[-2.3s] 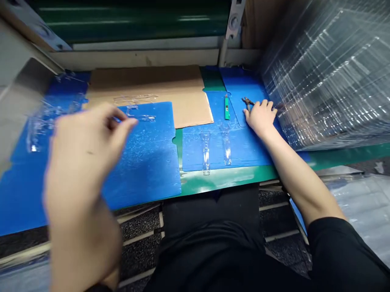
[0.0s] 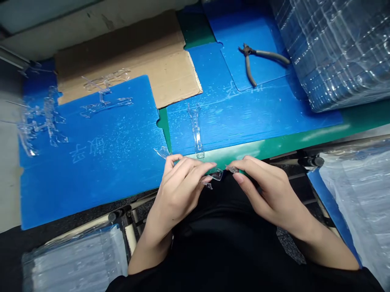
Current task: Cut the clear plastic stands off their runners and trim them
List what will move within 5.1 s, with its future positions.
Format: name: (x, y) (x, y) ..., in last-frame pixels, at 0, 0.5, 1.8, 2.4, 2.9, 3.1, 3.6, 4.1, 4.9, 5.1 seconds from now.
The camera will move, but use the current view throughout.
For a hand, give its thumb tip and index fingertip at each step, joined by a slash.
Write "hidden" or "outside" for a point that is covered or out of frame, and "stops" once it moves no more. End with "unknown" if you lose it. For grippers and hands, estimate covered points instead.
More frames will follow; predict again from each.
green utility knife: (235, 170) (228, 177) (239, 172) (236, 192) (236, 190) (237, 185) (259, 177) (249, 194) (285, 193) (281, 182)
clear plastic stand: (195, 170) (194, 172) (218, 186) (221, 192) (220, 192) (222, 191) (206, 158) (203, 142) (198, 159) (193, 162)
left hand: (207, 175)/(217, 167) (204, 174)/(214, 171) (215, 189)/(224, 191) (219, 192)/(230, 199) (218, 190)/(226, 198) (224, 196)/(230, 204) (210, 140)/(209, 122) (199, 118)/(196, 105) (231, 176)/(238, 165) (219, 178)/(223, 167)
right hand: (235, 176)/(227, 174) (233, 183)/(225, 178) (239, 177)/(224, 165) (238, 198)/(223, 169) (238, 196)/(222, 167) (238, 190)/(224, 162) (245, 175)/(241, 159) (232, 189)/(229, 188) (241, 180)/(242, 182) (244, 188)/(243, 174)

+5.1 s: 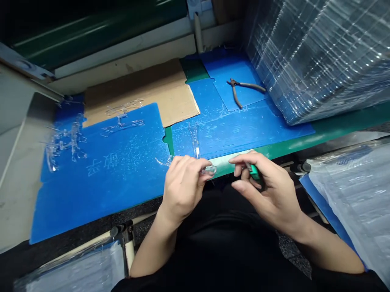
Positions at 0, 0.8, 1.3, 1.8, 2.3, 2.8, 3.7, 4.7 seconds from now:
green utility knife: (253, 170) (226, 186) (225, 182) (244, 176) (263, 170) (290, 180) outside outside
clear plastic stand: (194, 166) (189, 176) (192, 173) (193, 171) (215, 171) (228, 175) outside (382, 218)
left hand: (213, 173)/(216, 165) (212, 178)/(213, 172) (212, 175)/(214, 172) (220, 180)/(219, 172) (233, 185)/(222, 176) (212, 183)/(222, 174) outside outside/(389, 244)
right hand: (230, 178)/(229, 168) (236, 194)/(214, 171) (240, 190)/(216, 169) (251, 179)/(222, 165) (229, 170)/(233, 177) (255, 171)/(258, 185) (380, 279)/(370, 273) outside/(387, 205)

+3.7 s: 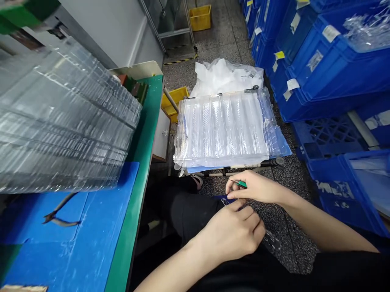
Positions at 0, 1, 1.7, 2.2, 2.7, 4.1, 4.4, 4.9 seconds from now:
green utility knife: (241, 184) (182, 154) (200, 125) (188, 123) (131, 217) outside outside outside
clear plastic stand: (244, 217) (188, 176) (182, 138) hidden hidden hidden hidden hidden
left hand: (258, 225)/(257, 222) (205, 181)/(208, 177) (195, 159)/(188, 147) (194, 158)/(187, 148) outside outside outside outside
right hand: (227, 196)/(228, 195) (173, 171)/(183, 167) (185, 129)/(190, 131) (181, 129)/(186, 126) (121, 233)/(127, 226) outside outside outside

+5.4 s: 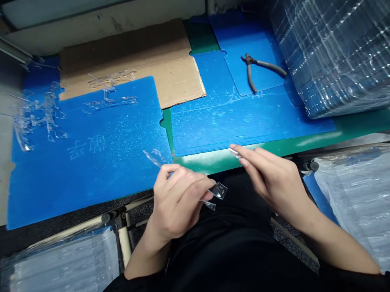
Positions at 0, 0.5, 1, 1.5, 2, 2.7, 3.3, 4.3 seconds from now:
green utility knife: (236, 153) (228, 193) (228, 198) (229, 198) (230, 202) (231, 202) (230, 193) (205, 165)
clear plastic stand: (190, 178) (211, 195) (214, 198) (214, 200) (215, 200) (216, 201) (215, 191) (188, 202)
left hand: (210, 189)/(214, 184) (205, 194)/(220, 198) (211, 200)/(220, 206) (211, 204)/(222, 208) (213, 204)/(221, 210) (215, 204)/(222, 209) (214, 196)/(222, 205) (189, 164)/(200, 169)
right hand: (240, 165)/(229, 150) (234, 196)/(220, 180) (235, 199)/(218, 180) (235, 201)/(219, 180) (236, 206)/(219, 185) (235, 207)/(221, 184) (234, 194)/(226, 169) (183, 159)/(195, 159)

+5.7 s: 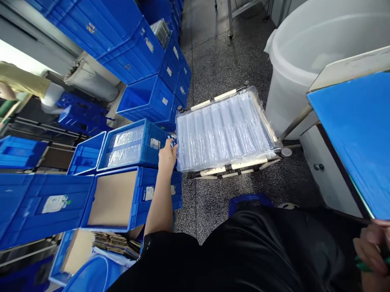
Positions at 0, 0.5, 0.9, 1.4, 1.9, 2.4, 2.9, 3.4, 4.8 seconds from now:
clear plastic stand: (174, 143) (182, 147) hidden hidden hidden hidden hidden hidden hidden
left hand: (177, 146)/(175, 141) (188, 147)/(184, 144) (234, 138)/(249, 125) unknown

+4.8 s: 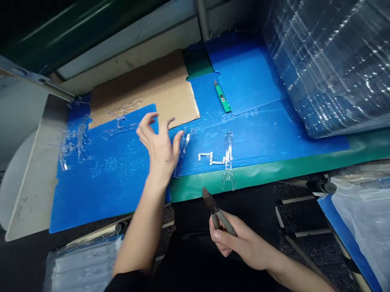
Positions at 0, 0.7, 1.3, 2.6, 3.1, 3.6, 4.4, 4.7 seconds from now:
grey-handled cutting pliers: (217, 215) (230, 206) (204, 205) (259, 206) (254, 127) (250, 76) (213, 109) (213, 109)
green utility knife: (222, 97) (222, 97) (222, 97) (222, 97) (222, 97) (222, 97) (212, 124) (209, 192)
clear plastic stand: (183, 152) (183, 152) (183, 152) (183, 152) (183, 152) (183, 152) (156, 164) (161, 164)
clear plastic stand: (229, 158) (204, 135) (187, 167) (210, 157) (201, 159) (201, 159) hidden hidden
clear plastic runner: (211, 158) (228, 143) (216, 175) (236, 146) (108, 192) hidden hidden hidden
left hand: (187, 132)/(181, 121) (218, 143)/(198, 152) (183, 172)/(186, 185) (218, 141)/(212, 136) (99, 216)/(117, 206) (60, 171)/(63, 175) (135, 147)/(142, 162) (139, 156)/(145, 171)
right hand: (210, 233)/(217, 235) (221, 221)/(221, 222) (196, 220)/(203, 221) (246, 210)/(245, 215) unknown

